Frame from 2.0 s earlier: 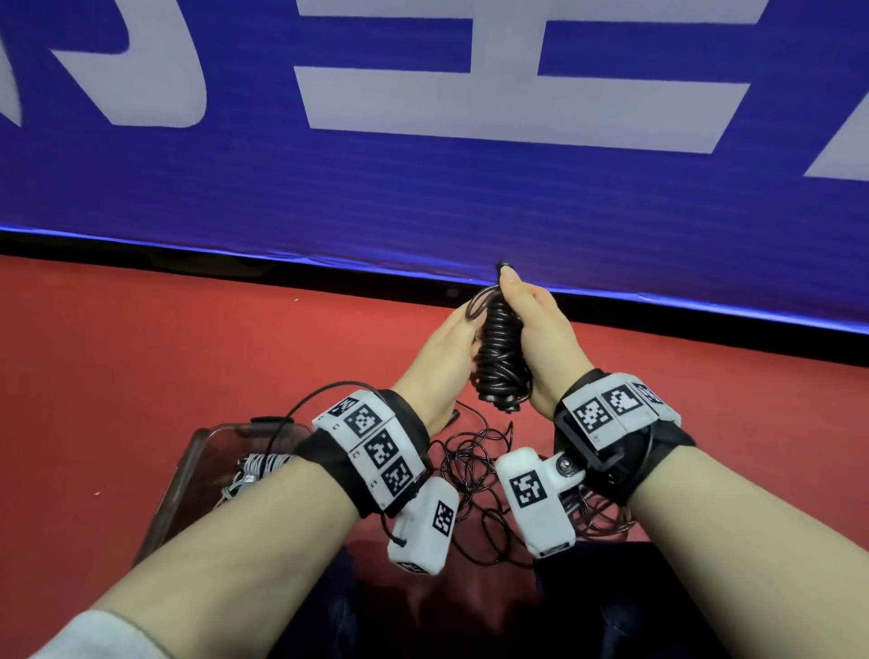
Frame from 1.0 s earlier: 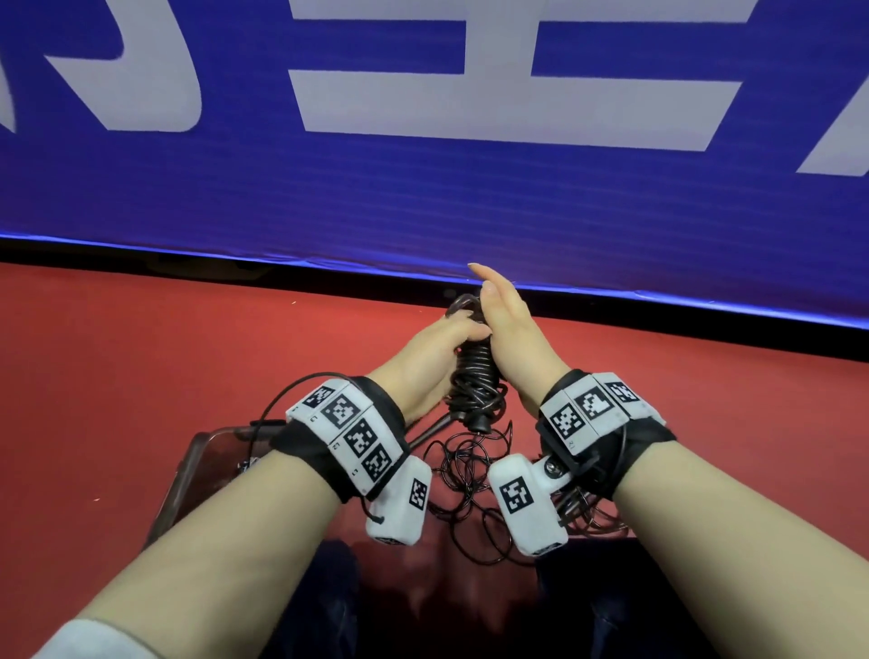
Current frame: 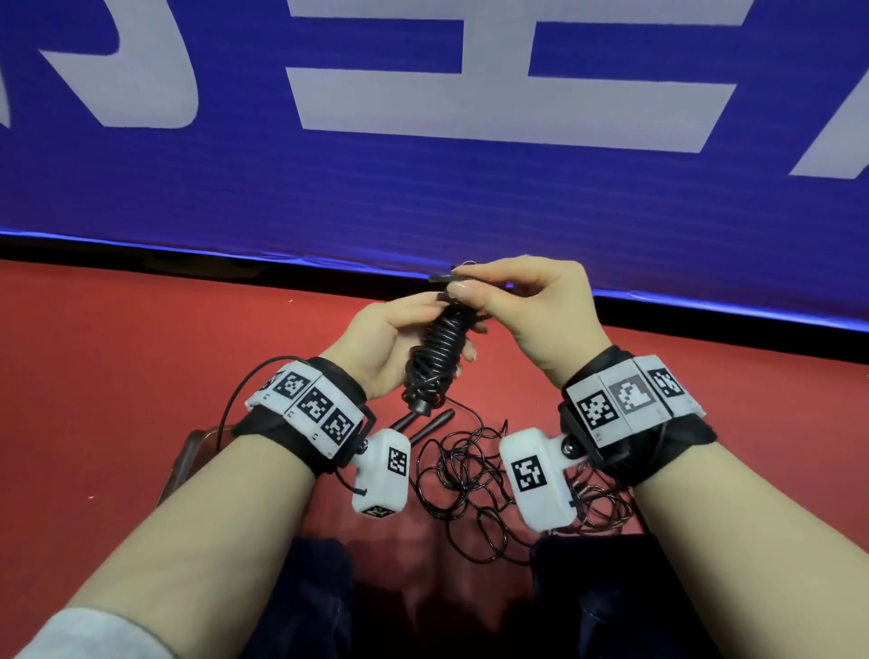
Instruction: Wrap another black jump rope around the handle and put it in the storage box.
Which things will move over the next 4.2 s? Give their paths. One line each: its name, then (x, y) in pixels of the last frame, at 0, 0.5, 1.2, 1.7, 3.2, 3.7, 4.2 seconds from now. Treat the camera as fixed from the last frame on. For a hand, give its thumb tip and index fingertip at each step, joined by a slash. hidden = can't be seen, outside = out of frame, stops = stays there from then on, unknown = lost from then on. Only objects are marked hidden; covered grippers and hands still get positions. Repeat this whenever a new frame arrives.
black jump rope: (439, 348) (424, 321) (431, 346) (441, 342) (467, 338) (460, 345) (341, 324)
left hand: (451, 310)/(482, 306) (427, 265)/(457, 292) (443, 298)/(442, 309) (453, 290)/(470, 294) (428, 275)/(447, 296) (393, 306)/(410, 324) (316, 346)/(318, 341)
right hand: (452, 285)/(455, 270) (471, 286)/(479, 292) (495, 308)/(490, 318) (476, 288)/(483, 286) (451, 346)/(466, 281) (440, 358)/(445, 309) (335, 349)/(330, 308)

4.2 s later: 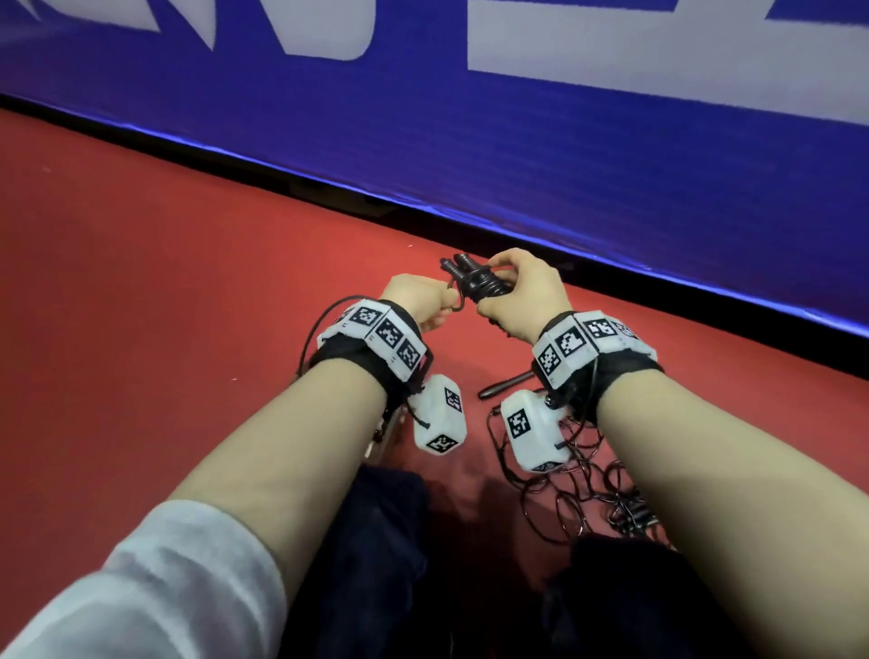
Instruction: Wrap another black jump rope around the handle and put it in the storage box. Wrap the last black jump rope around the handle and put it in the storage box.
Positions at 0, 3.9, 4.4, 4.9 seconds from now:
black jump rope: (482, 283) hidden (358, 430) (358, 430)
black jump rope: (513, 421) (513, 421) (513, 393) (513, 387)
left hand: (453, 300)/(456, 295) (524, 373)/(522, 374) (495, 396)/(488, 385) (498, 382)/(492, 376)
right hand: (474, 307)/(477, 266) (602, 378)/(598, 386) (537, 389)/(543, 393) (519, 382)/(523, 396)

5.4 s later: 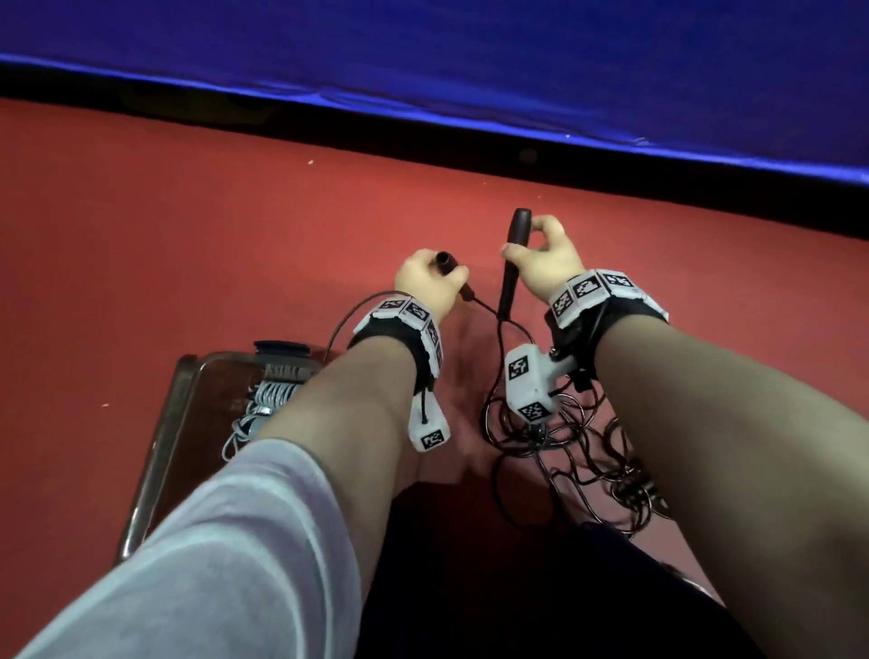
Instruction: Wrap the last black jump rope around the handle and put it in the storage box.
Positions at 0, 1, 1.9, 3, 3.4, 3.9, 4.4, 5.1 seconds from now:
black jump rope: (492, 283) (787, 426) (841, 272) (785, 235) (777, 295) (725, 355) (740, 326) outside
left hand: (463, 265)/(451, 266) (805, 114)/(787, 278) unknown
right hand: (507, 240)/(521, 226) (719, 405)/(663, 243) (609, 304)/(707, 217) (738, 322)/(818, 325) (617, 363)/(694, 322) (668, 308)/(684, 281) (688, 331)/(724, 306) (808, 255)/(844, 227)

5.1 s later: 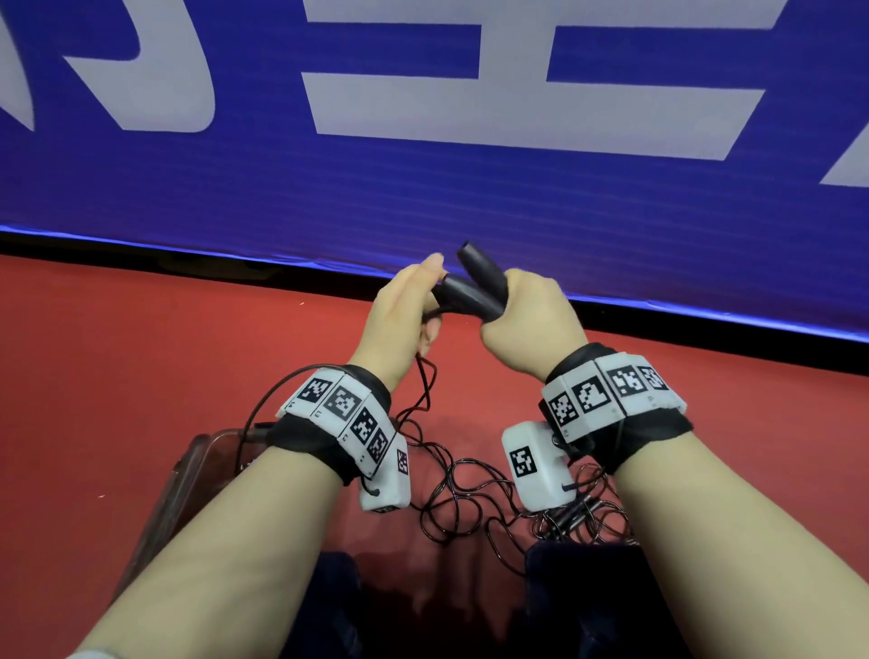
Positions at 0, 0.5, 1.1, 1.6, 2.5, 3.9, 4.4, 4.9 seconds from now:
black jump rope: (482, 295) (494, 311) (473, 359) (473, 346) (473, 326) (470, 329) (442, 448) (478, 364)
left hand: (440, 261)/(457, 291) (466, 333)/(470, 318) (469, 363)/(428, 376) (469, 343)/(429, 355) (436, 342)/(438, 361) (449, 358)/(443, 384) (443, 394)/(422, 390) (473, 366)/(441, 378)
right hand: (494, 315)/(497, 306) (507, 336)/(508, 330) (495, 371)/(493, 361) (486, 363)/(496, 357) (453, 373)/(485, 358) (464, 378)/(485, 358) (477, 450)/(478, 447) (480, 386)/(494, 386)

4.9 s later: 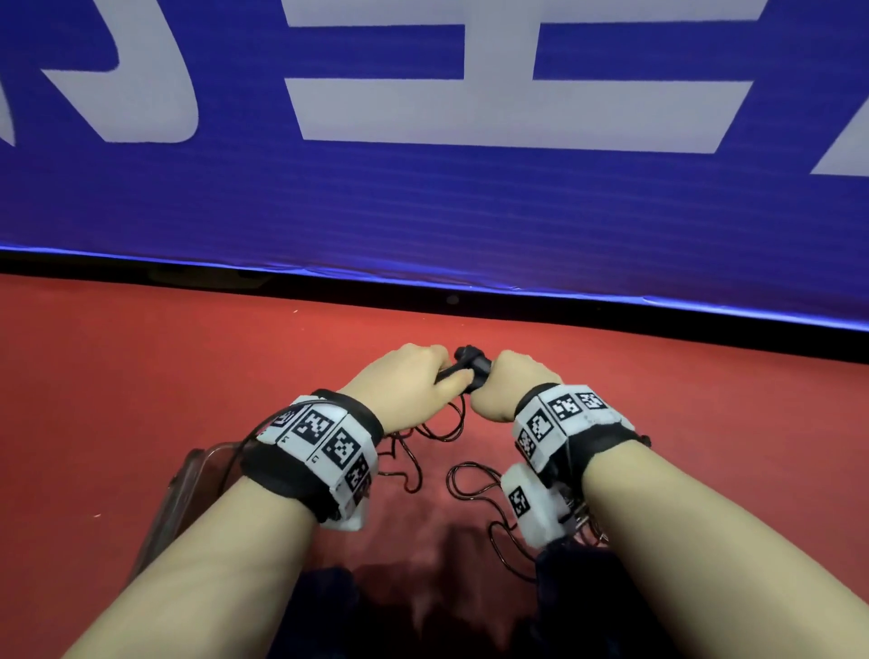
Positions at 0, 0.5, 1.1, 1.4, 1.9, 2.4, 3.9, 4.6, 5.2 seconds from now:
black jump rope: (474, 370) (487, 334) (429, 443) (455, 439) (492, 338) (441, 418) (490, 338) (519, 299) (537, 306)
left hand: (468, 372)/(436, 385) (468, 370)/(440, 396) (412, 405)/(413, 410) (419, 369)/(411, 372) (478, 358)/(469, 384) (434, 423)/(440, 431) (461, 373)/(452, 367) (459, 353)/(446, 340) (492, 379)/(474, 333)
right hand: (477, 391)/(491, 391) (492, 381)/(501, 373) (466, 447)/(467, 446) (478, 447)/(483, 437) (509, 374)/(508, 374) (490, 457)/(479, 440) (488, 389)/(503, 370) (473, 297)/(508, 312) (491, 300)/(515, 311)

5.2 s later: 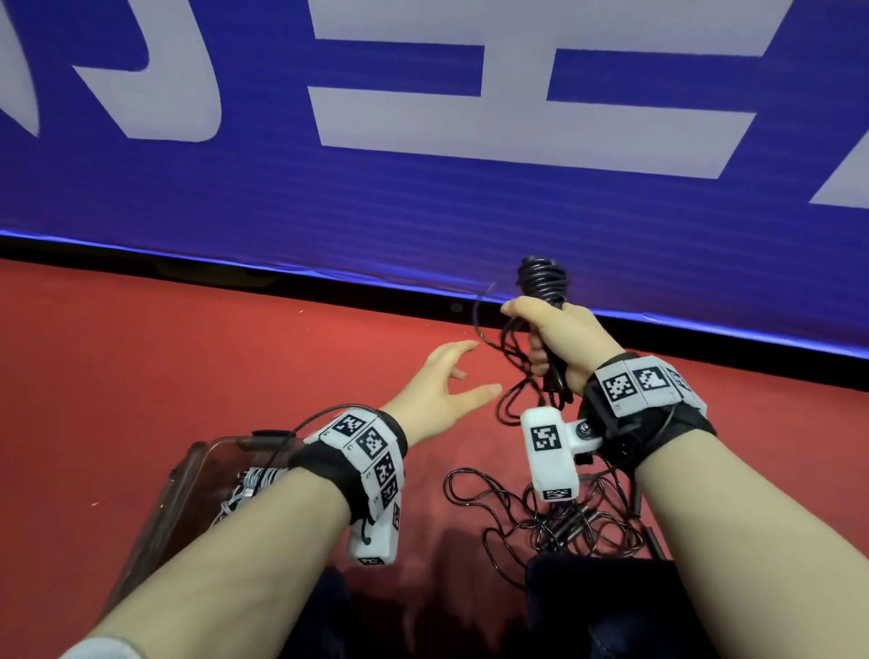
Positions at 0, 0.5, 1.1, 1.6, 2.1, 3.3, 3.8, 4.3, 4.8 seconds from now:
black jump rope: (545, 315) (538, 308) (544, 316) (562, 338) (597, 357) (533, 301) (521, 295) (524, 302) (489, 329)
left hand: (498, 384)/(481, 339) (485, 371)/(468, 375) (472, 372)/(461, 367) (461, 404)/(482, 347) (381, 346)/(380, 338) (495, 429)/(469, 351) (505, 414)/(507, 417) (416, 409)/(419, 402) (450, 289)/(496, 320)
right hand: (500, 308)/(523, 319) (494, 299)/(524, 316) (503, 307)/(523, 315) (527, 331)/(546, 347) (560, 356)/(571, 377) (495, 283)/(526, 310) (491, 264)/(519, 302) (487, 285)/(513, 306) (442, 329)/(470, 345)

